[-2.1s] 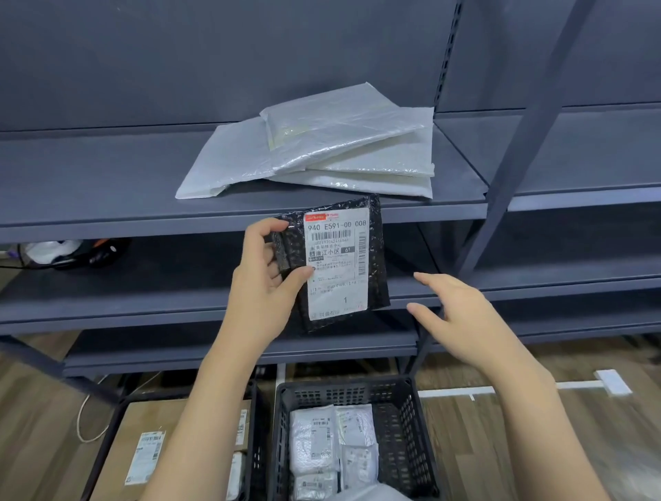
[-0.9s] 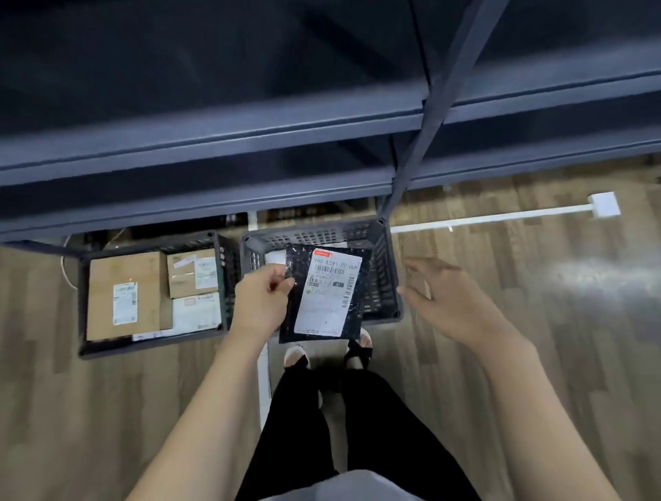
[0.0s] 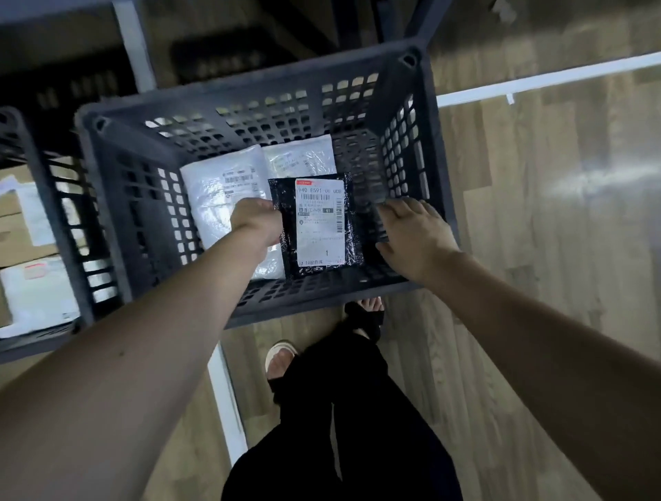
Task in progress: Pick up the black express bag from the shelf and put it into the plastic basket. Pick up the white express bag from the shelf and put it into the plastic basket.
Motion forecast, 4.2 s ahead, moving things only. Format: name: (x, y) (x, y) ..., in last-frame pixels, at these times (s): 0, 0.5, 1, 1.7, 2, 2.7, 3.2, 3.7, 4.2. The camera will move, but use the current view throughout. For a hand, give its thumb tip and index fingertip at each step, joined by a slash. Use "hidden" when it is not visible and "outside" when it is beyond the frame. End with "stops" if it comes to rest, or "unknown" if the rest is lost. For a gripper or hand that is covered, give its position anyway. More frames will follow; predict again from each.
black express bag: (315, 224) (339, 174) (351, 168) (352, 167) (354, 165) (352, 152) stops
left hand: (276, 219)/(280, 212) (309, 166)/(312, 164) (360, 182)/(344, 142) (344, 197)/(344, 164) (346, 194)/(345, 161) (303, 214)/(302, 169) unknown
right hand: (375, 240)/(378, 200) (373, 198)/(369, 167) (376, 204)/(373, 179) (374, 216)/(370, 183) (376, 212)/(372, 182) (387, 200)/(381, 173) unknown

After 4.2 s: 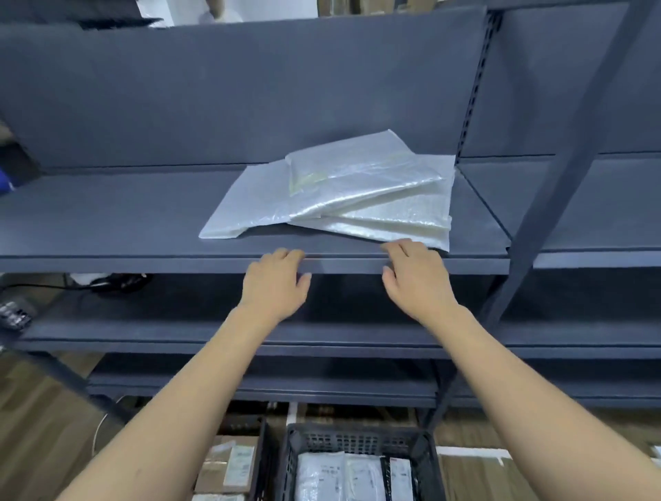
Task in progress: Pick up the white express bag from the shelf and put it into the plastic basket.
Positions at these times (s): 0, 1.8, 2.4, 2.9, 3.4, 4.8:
white express bag with yellow tape: (354, 171) (384, 251) (380, 258) (376, 265) (350, 242) (388, 293)
left hand: (307, 268)/(302, 248) (322, 284)/(326, 250) unknown
right hand: (390, 266)/(385, 246) (449, 306)/(507, 257) unknown

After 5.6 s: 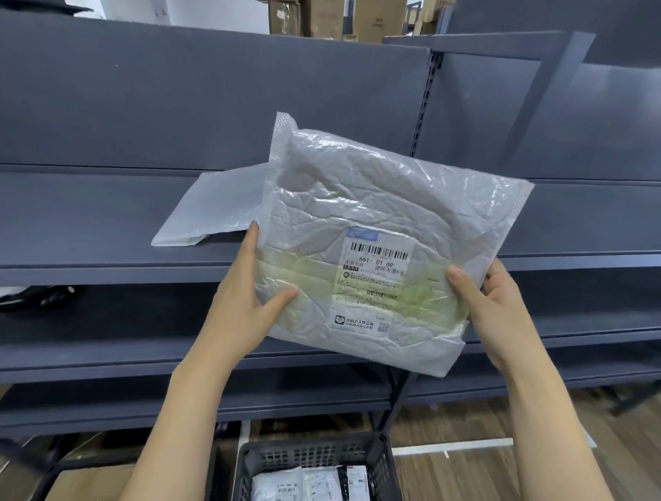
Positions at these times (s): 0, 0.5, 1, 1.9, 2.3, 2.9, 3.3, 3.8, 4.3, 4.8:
white express bag with yellow tape: (372, 250) (336, 308) (312, 427) outside outside outside outside outside outside (331, 499)
left hand: (298, 288)/(249, 215) (274, 324)/(258, 267) (276, 459)/(268, 405) outside outside outside/(319, 485) outside/(320, 481) outside/(330, 492) outside/(325, 486) outside/(285, 489)
right hand: (449, 267)/(451, 251) (405, 308)/(418, 283) (376, 461)/(391, 412) outside outside/(364, 492) outside/(356, 485) outside/(352, 476) outside/(348, 495) outside/(350, 487) outside/(360, 493)

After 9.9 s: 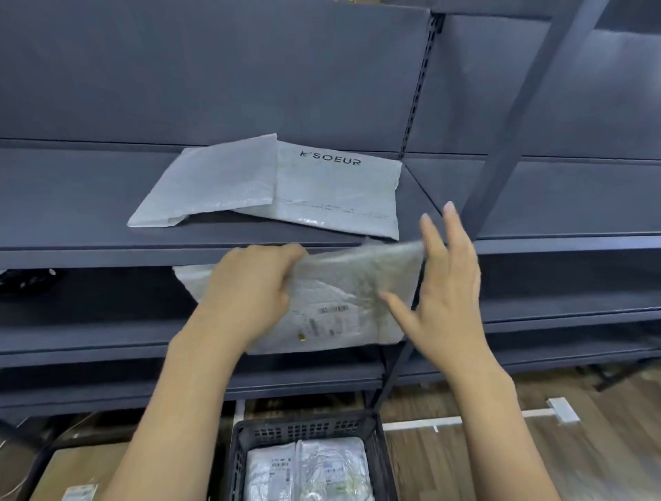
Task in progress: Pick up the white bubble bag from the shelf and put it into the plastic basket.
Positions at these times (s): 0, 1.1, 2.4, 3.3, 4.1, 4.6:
white bubble bag: (320, 297) (332, 236) (253, 319) outside (280, 485) (279, 485)
left hand: (279, 266)/(312, 247) (315, 336)/(277, 270) (223, 410)/(199, 337) outside outside/(256, 496) outside/(268, 469)
right hand: (383, 289)/(421, 216) (413, 276)/(406, 278) (296, 414)/(328, 344) outside outside/(310, 491) outside/(290, 464)

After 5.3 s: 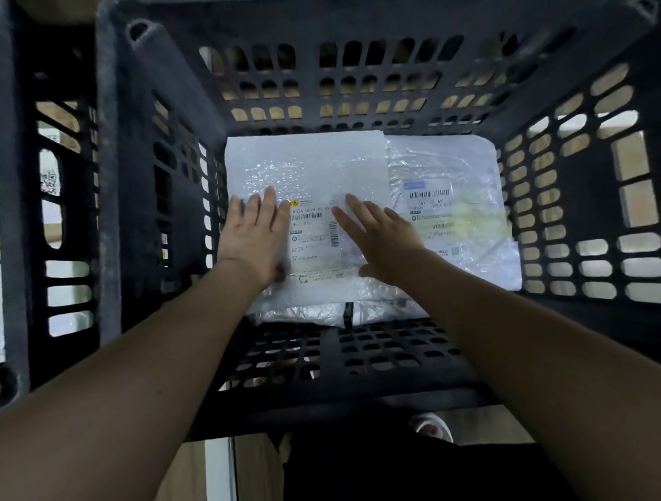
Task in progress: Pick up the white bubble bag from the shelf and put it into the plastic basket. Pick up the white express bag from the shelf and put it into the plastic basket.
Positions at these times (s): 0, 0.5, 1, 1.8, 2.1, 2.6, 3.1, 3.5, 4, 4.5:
left hand: (281, 261)/(282, 193) (219, 299)/(232, 190) unknown
right hand: (357, 271)/(337, 200) (437, 271)/(394, 177) unknown

